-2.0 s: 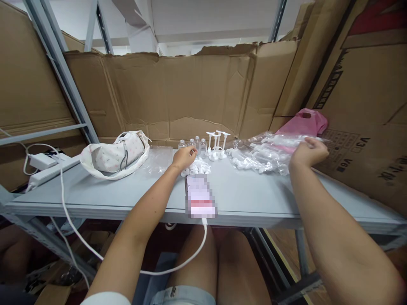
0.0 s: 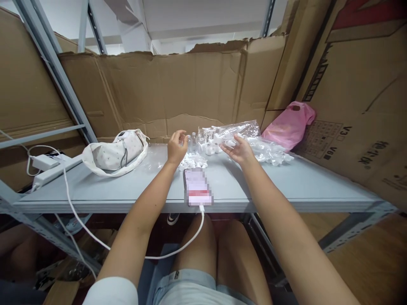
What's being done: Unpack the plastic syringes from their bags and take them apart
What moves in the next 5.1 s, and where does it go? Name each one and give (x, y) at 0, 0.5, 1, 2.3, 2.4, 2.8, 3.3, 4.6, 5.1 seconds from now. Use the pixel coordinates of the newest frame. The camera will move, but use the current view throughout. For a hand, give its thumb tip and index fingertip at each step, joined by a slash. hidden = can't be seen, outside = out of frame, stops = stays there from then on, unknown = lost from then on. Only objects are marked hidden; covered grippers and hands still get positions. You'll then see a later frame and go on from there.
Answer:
clear plastic bag: (228, 136) (224, 134) (227, 133) (232, 127) (232, 127) (230, 128) (226, 128) (220, 134) (223, 132)
clear syringe barrel: (214, 142) (213, 142) (210, 145) (164, 148) stops
white syringe plunger with cap: hidden (199, 147) (198, 159) (163, 155) stops
bunch of small white nozzles: (229, 140) (228, 138) (228, 138) (234, 137) (234, 137) (230, 137) (228, 138) (217, 141) (214, 142)
left hand: (187, 138)/(187, 134) (195, 148)/(196, 148) (206, 151)/(205, 153) (166, 154)/(163, 152) (167, 149)/(164, 147) (187, 129)/(198, 130) (189, 138)/(192, 141) (192, 146)/(189, 148) (195, 147)/(193, 147)
right hand: (233, 135)/(234, 137) (230, 135)/(232, 138) (226, 135)/(227, 135) (241, 131)/(241, 133) (241, 131)/(241, 133) (238, 133)/(238, 134) (236, 132)/(237, 134) (229, 132)/(228, 134) (231, 130)/(229, 133)

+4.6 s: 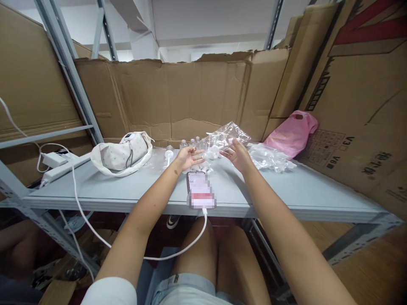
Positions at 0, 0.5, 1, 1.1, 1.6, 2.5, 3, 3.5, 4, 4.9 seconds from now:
clear plastic bag: (224, 139) (227, 137) (218, 132) (217, 132) (231, 137) (243, 133) (248, 126) (242, 125) (247, 128) (206, 126)
bunch of small white nozzles: (221, 146) (218, 147) (210, 149) (209, 150) (209, 153) (204, 162) (203, 164) stops
left hand: (196, 149)/(193, 151) (199, 151)/(197, 151) (198, 150)/(196, 149) (198, 150)/(198, 148) (204, 159)/(208, 146) (199, 162)/(203, 160) (201, 160)/(203, 158) (208, 165)/(211, 163) (204, 157)/(204, 158) (200, 143)/(193, 145)
right hand: (233, 138)/(232, 140) (235, 136)/(232, 138) (217, 147)/(217, 146) (216, 148)/(215, 145) (216, 147)/(214, 146) (227, 144)/(226, 141) (231, 140)/(229, 136) (223, 142)/(220, 138) (233, 138)/(231, 136) (211, 156)/(208, 152)

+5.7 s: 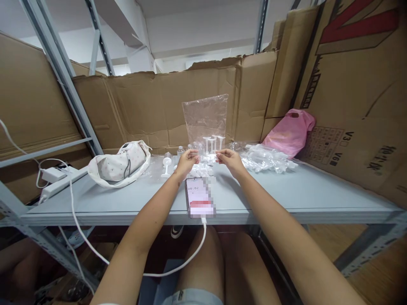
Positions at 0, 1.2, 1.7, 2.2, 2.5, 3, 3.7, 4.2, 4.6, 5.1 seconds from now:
clear plastic bag: (206, 125) (209, 128) (162, 121) (159, 144) (154, 158) (156, 162) stops
clear syringe barrel: (167, 158) (167, 158) (167, 158) (167, 158) (167, 158) (168, 159) (188, 128) (233, 144) (223, 149) (219, 152)
white syringe plunger with cap: (167, 168) (167, 168) (167, 168) (167, 168) (167, 168) (166, 166) (185, 140) (259, 146) (250, 137) (240, 145)
white syringe tip: hidden hidden hidden hidden hidden hidden (191, 119) (222, 145) (210, 155) (207, 157)
left hand: (199, 158)/(198, 153) (197, 153)/(196, 154) (173, 148)/(172, 148) (144, 167)/(142, 162) (139, 171)/(139, 169) (172, 173)/(169, 165) (186, 150)/(188, 149) (223, 156)/(226, 149) (214, 157)/(210, 152) (215, 158)/(208, 157)
right hand: (214, 154)/(217, 154) (213, 157)/(214, 157) (221, 150)/(221, 153) (218, 153)/(219, 156) (217, 155)/(218, 157) (217, 157)/(218, 158) (220, 152)/(226, 138) (228, 146)/(235, 142) (227, 143)/(225, 149) (220, 147)/(221, 152)

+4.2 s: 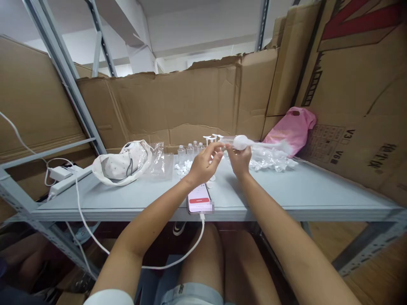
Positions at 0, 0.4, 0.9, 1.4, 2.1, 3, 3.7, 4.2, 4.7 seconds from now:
clear syringe barrel: (231, 142) (222, 148) (219, 151) (218, 153) (221, 147) (218, 149) stops
white syringe plunger with cap: (258, 144) (248, 136) (239, 144) (236, 142) (237, 141) (235, 143) stops
white syringe tip: (221, 144) (209, 153) (207, 155) (206, 159) (204, 154) stops
left hand: (221, 155)/(224, 148) (214, 156)/(210, 151) (214, 157)/(208, 156) (212, 159)/(205, 166) (210, 157)/(207, 159) (203, 149)/(204, 163) (203, 150)/(204, 162) (209, 158)/(206, 154) (208, 157)/(206, 150)
right hand: (227, 144)/(234, 140) (226, 141)/(225, 147) (220, 146)/(220, 150) (217, 151)/(219, 152) (222, 146)/(222, 147) (220, 151)/(220, 149) (220, 149)/(220, 149) stops

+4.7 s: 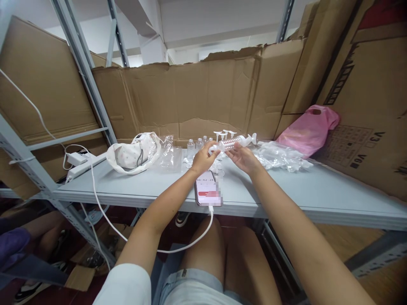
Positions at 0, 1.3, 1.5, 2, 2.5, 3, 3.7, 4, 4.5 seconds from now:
clear syringe barrel: (229, 144) (229, 145) (229, 145) (230, 145) (230, 146) (231, 146) (227, 148) (223, 150) (220, 151)
white syringe plunger with cap: (249, 140) (249, 140) (248, 140) (250, 140) (249, 139) (251, 140) (246, 140) (237, 142) (234, 150)
left hand: (218, 152)/(217, 145) (218, 150)/(215, 150) (217, 146)/(216, 155) (219, 152)/(215, 150) (214, 145)/(215, 160) (212, 144)/(213, 155) (219, 151)/(216, 144) (222, 159)/(223, 145) (215, 157)/(219, 147)
right hand: (234, 142)/(234, 143) (233, 144)/(234, 144) (232, 144)/(233, 144) (233, 144)/(235, 144) (233, 143)/(234, 144) (234, 143)/(235, 144) (230, 145)/(230, 146) (230, 143)/(224, 150) (232, 146)/(232, 147)

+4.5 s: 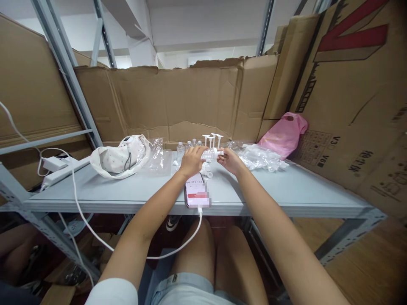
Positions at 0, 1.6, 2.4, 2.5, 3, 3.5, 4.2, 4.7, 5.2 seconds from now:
clear syringe barrel: (208, 154) (172, 143) (178, 143) (179, 142) (174, 144) stops
left hand: (204, 160)/(208, 150) (178, 147)/(172, 142) (180, 143)/(171, 139) (180, 143)/(175, 140) (178, 144)/(166, 134) (180, 152)/(179, 141) (180, 147)/(176, 139) (181, 152)/(179, 144) (182, 152)/(178, 146)
right hand: (220, 149)/(219, 150) (225, 148)/(226, 154) stops

